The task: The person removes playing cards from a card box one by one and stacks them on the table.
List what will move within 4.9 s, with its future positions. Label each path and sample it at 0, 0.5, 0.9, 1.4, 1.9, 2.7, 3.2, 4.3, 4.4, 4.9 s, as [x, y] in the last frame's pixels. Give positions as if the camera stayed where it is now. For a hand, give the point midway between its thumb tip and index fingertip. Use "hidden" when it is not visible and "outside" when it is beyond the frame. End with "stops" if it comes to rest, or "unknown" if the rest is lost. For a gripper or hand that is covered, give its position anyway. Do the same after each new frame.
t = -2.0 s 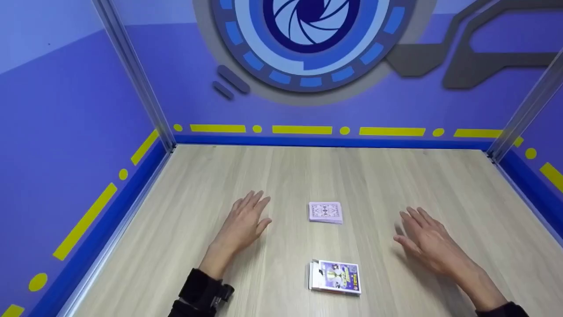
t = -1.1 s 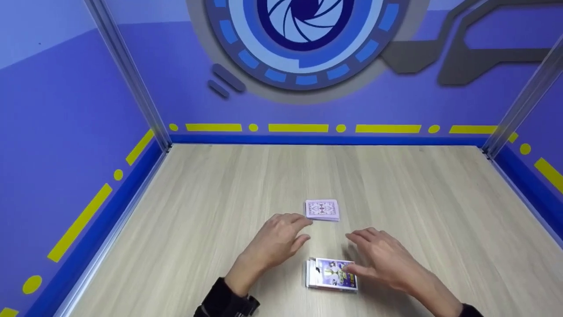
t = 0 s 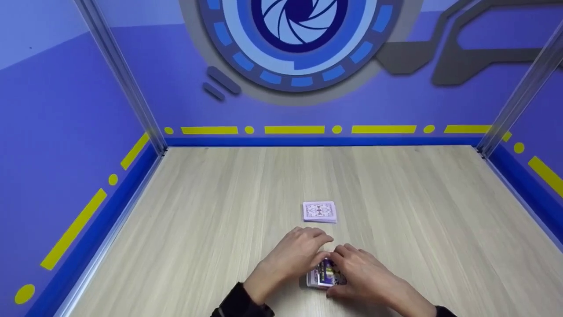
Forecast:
purple card box: [329, 273] [347, 249] [364, 224] [379, 199] stops
left hand: [333, 248] [339, 232] [348, 213] [367, 194] [367, 187] [364, 189] [361, 189] [353, 188] [356, 190] [359, 194]
right hand: [329, 278] [349, 254] [362, 230] [376, 204] [381, 197] stops

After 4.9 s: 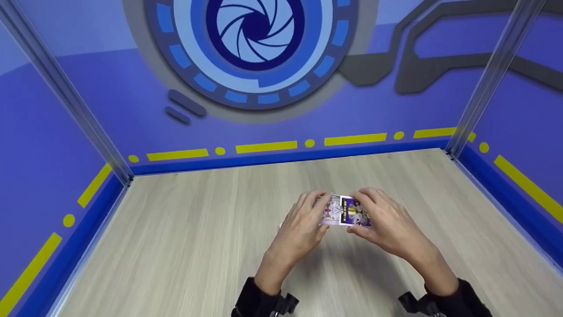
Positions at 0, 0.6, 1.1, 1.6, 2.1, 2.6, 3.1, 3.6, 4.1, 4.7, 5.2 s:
purple card box: [356, 212] [369, 202] [374, 199] [374, 200] [372, 200] [371, 201] [371, 201] [367, 203] [353, 210] [349, 213] [347, 214]
pink-backed playing card: [327, 210] [320, 202] [307, 221] [310, 231] [311, 231] stops
left hand: [333, 213] [315, 215] [301, 230] [300, 238] [300, 240] [301, 239] [302, 223] [327, 207] [335, 208] [332, 210] [330, 213]
right hand: [353, 216] [365, 208] [371, 205] [370, 205] [369, 206] [368, 206] [368, 206] [364, 209] [350, 215] [347, 216] [345, 217]

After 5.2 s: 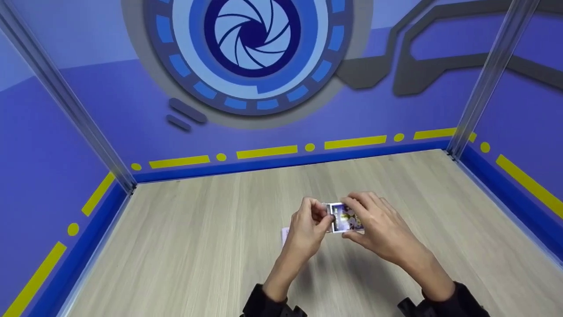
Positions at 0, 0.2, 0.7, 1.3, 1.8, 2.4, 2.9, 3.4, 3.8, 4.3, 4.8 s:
purple card box: [347, 217] [348, 218] [351, 214] [352, 215] [353, 215] [365, 205] stops
pink-backed playing card: [327, 217] [326, 217] [321, 213] [322, 217] [319, 217] [315, 210] [307, 220] [306, 232] [306, 236] [308, 237] [310, 238]
left hand: [331, 217] [329, 216] [320, 208] [331, 226] [330, 226] [313, 221] [303, 227] [300, 238] [302, 242] [300, 247] [301, 247]
right hand: [345, 220] [345, 221] [348, 218] [350, 220] [350, 219] [362, 210] stops

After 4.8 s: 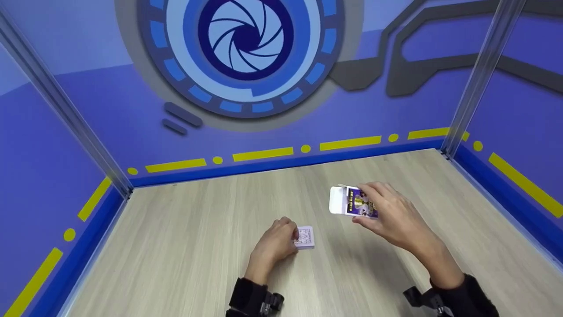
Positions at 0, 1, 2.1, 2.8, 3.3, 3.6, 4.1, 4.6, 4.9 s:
purple card box: [362, 202] [358, 206] [341, 220] [343, 219] [348, 214] [348, 215] [346, 215] [354, 209] [363, 203]
pink-backed playing card: hidden hidden hidden [321, 219] [318, 214] [318, 215] [317, 216] [310, 212] [302, 210]
left hand: [298, 248] [303, 214] [325, 219] [320, 219] [315, 216] [323, 225] [322, 227] [310, 224] [304, 222]
right hand: [359, 207] [355, 211] [339, 224] [339, 223] [345, 218] [345, 219] [344, 220] [352, 213] [360, 209]

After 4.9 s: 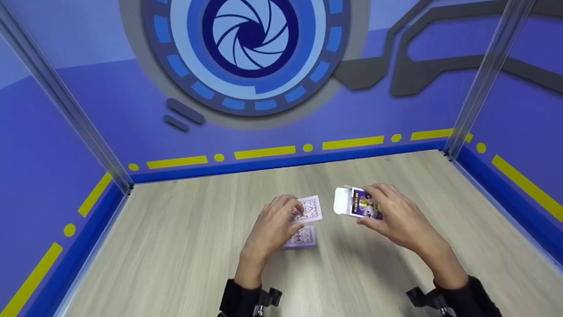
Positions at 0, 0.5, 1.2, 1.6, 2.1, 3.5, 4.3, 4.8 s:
purple card box: [366, 203] [366, 204] [365, 205] [364, 206] [365, 205] [350, 214] stops
pink-backed playing card: [305, 210] [302, 222] [304, 233] [304, 235] [304, 235] [304, 240] stops
left hand: [306, 221] [301, 230] [300, 241] [302, 243] [300, 243] [330, 216] [328, 220] [320, 218]
right hand: [363, 209] [363, 209] [361, 210] [360, 210] [361, 210] [348, 218] stops

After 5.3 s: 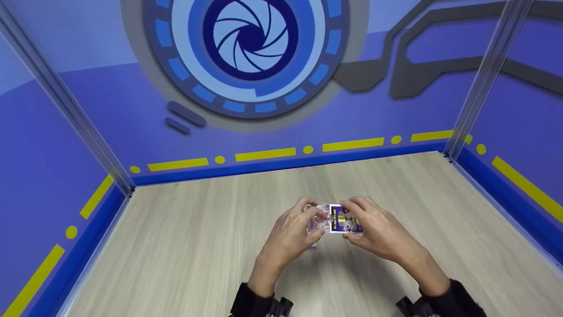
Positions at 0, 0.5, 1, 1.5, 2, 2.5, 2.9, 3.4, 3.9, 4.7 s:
purple card box: [346, 219] [345, 219] [354, 213] [364, 205] [364, 205] [363, 206] [363, 206] [362, 206] [362, 206] [354, 212]
pink-backed playing card: [319, 219] [319, 220] [319, 213] [301, 210] [298, 224] [302, 234] [301, 236] [302, 237] [302, 236] [312, 242]
left hand: [328, 226] [329, 228] [317, 223] [299, 220] [295, 230] [298, 239] [298, 244] [299, 245] [300, 244] [325, 212]
right hand: [345, 221] [345, 222] [353, 216] [364, 209] [363, 209] [362, 210] [362, 210] [362, 210] [361, 210] [353, 215]

